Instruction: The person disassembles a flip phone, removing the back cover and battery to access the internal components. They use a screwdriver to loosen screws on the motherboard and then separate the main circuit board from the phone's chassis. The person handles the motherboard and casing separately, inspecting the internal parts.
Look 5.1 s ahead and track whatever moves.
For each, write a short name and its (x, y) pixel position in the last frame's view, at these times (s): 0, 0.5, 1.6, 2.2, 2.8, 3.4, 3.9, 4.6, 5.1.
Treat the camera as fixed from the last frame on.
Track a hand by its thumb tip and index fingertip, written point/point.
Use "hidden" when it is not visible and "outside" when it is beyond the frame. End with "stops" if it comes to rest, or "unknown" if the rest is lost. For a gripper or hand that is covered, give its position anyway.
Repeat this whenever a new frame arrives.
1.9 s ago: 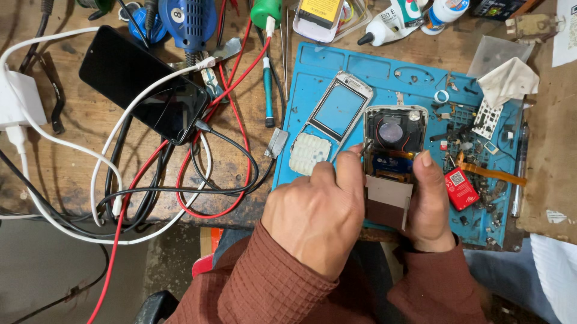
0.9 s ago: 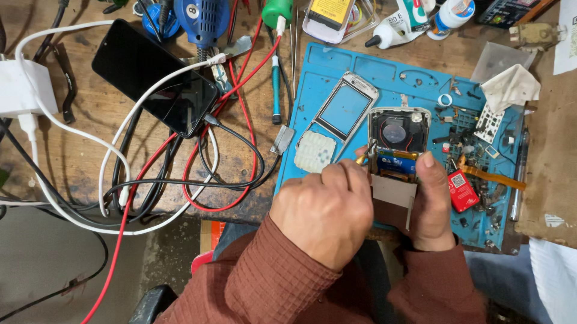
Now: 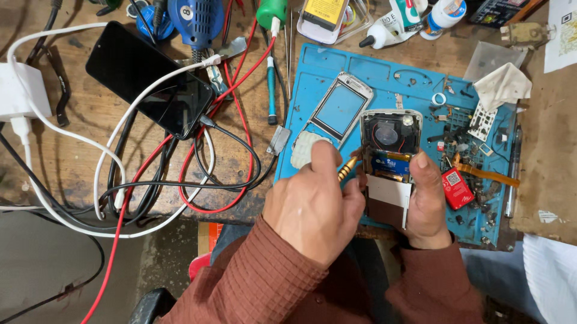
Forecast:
gold screwdriver: (347, 168) (342, 164) (358, 170) (309, 142) (304, 110) stops
teal screwdriver: (271, 86) (271, 86) (271, 86) (271, 86) (271, 86) (277, 77) (357, 165) (363, 167) (363, 166)
left hand: (354, 179)/(328, 171) (345, 162)/(331, 179) (348, 196)/(343, 173) (301, 172)/(305, 146) (276, 111)/(275, 89) (265, 109)/(254, 109) (328, 191)/(335, 163) (342, 191)/(342, 162) (340, 192)/(342, 163)
right hand: (423, 156)/(378, 140) (421, 158)/(380, 144) (428, 146)/(361, 146) (432, 149)/(376, 135) (438, 145)/(380, 133) (438, 144)/(381, 131) (435, 145)/(375, 138) stops

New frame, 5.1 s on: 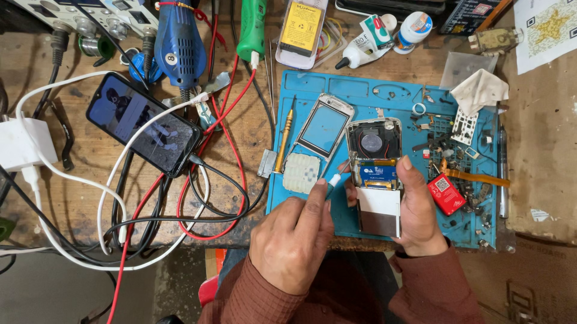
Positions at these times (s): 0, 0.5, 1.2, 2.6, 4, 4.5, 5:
phone circuit board with screen and speaker: (377, 175) (372, 177) (370, 177) (369, 176) (368, 177) stops
silver phone chassis: (377, 176) (372, 178) (370, 179) (369, 177) (368, 179) stops
teal screwdriver: (331, 185) (327, 185) (325, 184) (321, 183) (318, 187) (314, 191) (310, 188)
left hand: (324, 208)/(322, 182) (322, 220)/(321, 184) (332, 189)/(311, 207) (333, 191)/(312, 208) (323, 198)/(306, 193) (327, 194)/(305, 181) (319, 185)/(303, 201)
right hand: (409, 157)/(357, 150) (400, 161)/(358, 152) (396, 166)/(353, 163) (397, 163)/(355, 153) (395, 163)/(353, 154) (394, 161)/(354, 151) (391, 165)/(350, 152)

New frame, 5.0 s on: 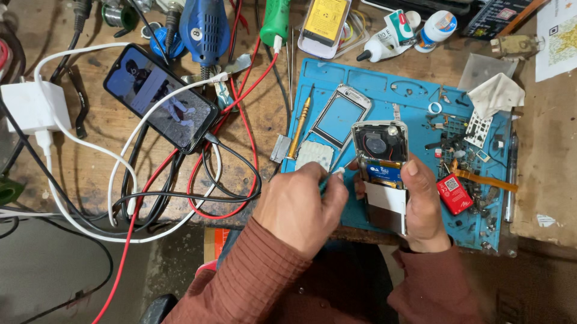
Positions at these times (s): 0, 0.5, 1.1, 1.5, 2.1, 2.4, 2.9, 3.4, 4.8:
phone circuit board with screen and speaker: (383, 175) (385, 175) (388, 170) (408, 155) (403, 154) (403, 156) (398, 153) (394, 155) (371, 149)
silver phone chassis: (383, 176) (385, 176) (389, 172) (408, 158) (399, 156) (396, 158) (402, 155) (413, 153) (404, 162)
teal screwdriver: (330, 180) (331, 183) (336, 173) (280, 120) (262, 119) stops
left hand: (338, 178)/(319, 192) (342, 182)/(321, 187) (339, 170)/(343, 195) (273, 141)/(276, 115) (374, 216)/(398, 185) (376, 195)/(386, 171) (375, 172)/(375, 144) (394, 201)/(377, 148) (373, 168)/(361, 130)
right hand: (414, 164)/(369, 148) (418, 163)/(371, 149) (423, 159)/(372, 146) (445, 140)/(396, 125) (448, 147)/(390, 130) (442, 148)/(380, 139) (441, 148)/(389, 131) (428, 173)/(401, 131) (408, 190)/(399, 134)

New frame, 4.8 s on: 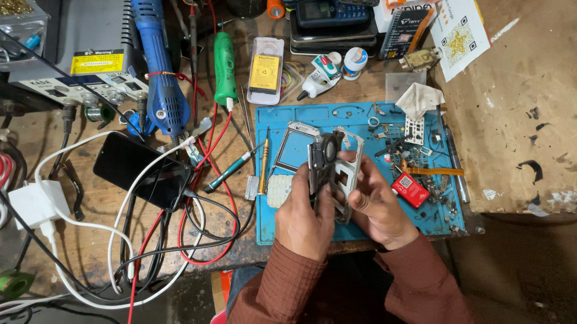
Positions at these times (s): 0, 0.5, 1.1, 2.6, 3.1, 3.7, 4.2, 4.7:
phone circuit board with screen and speaker: (319, 173) (313, 171) (303, 183) (291, 206) (291, 203) (289, 202) (312, 181) (330, 184)
silver phone chassis: (347, 176) (346, 176) (349, 166) (343, 154) (337, 150) (329, 144) stops
left hand: (325, 187)/(306, 160) (315, 183)/(301, 158) (297, 191)/(295, 169) (282, 213)/(288, 189) (281, 209)/(289, 188) (279, 207)/(286, 186) (302, 215)/(293, 183) (291, 238)/(275, 208)
right hand: (354, 198)/(341, 155) (356, 196)/(349, 144) (382, 163)/(342, 145) (356, 185)/(359, 126) (352, 173)/(361, 133) (347, 170)/(350, 139) (341, 213)/(320, 182) (356, 168)/(319, 161)

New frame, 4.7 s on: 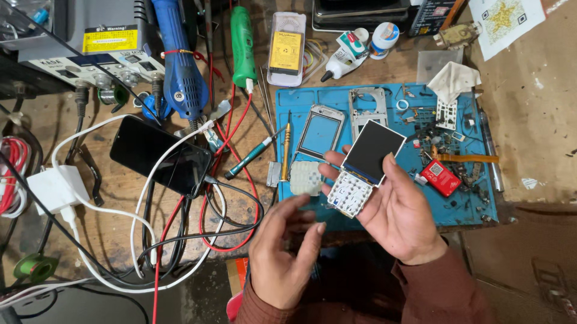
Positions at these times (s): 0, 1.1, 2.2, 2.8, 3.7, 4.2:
phone circuit board with screen and speaker: (362, 171) (395, 193) (414, 206) (448, 247) (426, 236) (430, 239)
left hand: (322, 226)/(305, 195) (365, 255)/(369, 253) (369, 259)/(377, 259) (414, 285)/(418, 290) (391, 302)/(392, 294) (386, 298)/(396, 298)
right hand: (393, 155)/(350, 146) (438, 185)/(374, 162) (455, 205)/(392, 178) (490, 248)/(432, 216) (490, 234)/(416, 196) (497, 237)/(415, 199)

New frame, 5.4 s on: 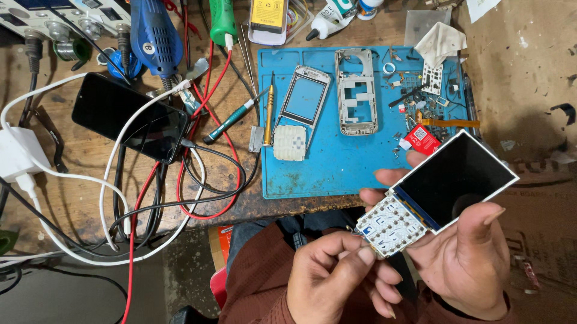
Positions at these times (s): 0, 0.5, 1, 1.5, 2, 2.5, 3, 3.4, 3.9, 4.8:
phone circuit board with screen and speaker: (424, 203) (424, 204) (425, 199) (415, 196) (398, 189) (354, 157) (372, 162) (379, 189) (393, 201) (433, 214)
left hand: (365, 252)/(379, 260) (366, 255)/(379, 261) (373, 254)/(338, 220) (367, 238)/(370, 227) (361, 241)/(357, 225) (332, 205)/(331, 192) (334, 209)/(331, 199) (310, 258)/(318, 246) (336, 243)/(335, 228) (369, 274)/(374, 243)
right hand: (498, 208)/(418, 158) (496, 208)/(418, 158) (497, 207)/(419, 157) (485, 212)/(408, 158) (441, 185)/(431, 170) (386, 148)/(383, 140) (427, 148)/(373, 135) (441, 179)/(403, 142) (462, 195)/(444, 147) (458, 198)/(470, 173)

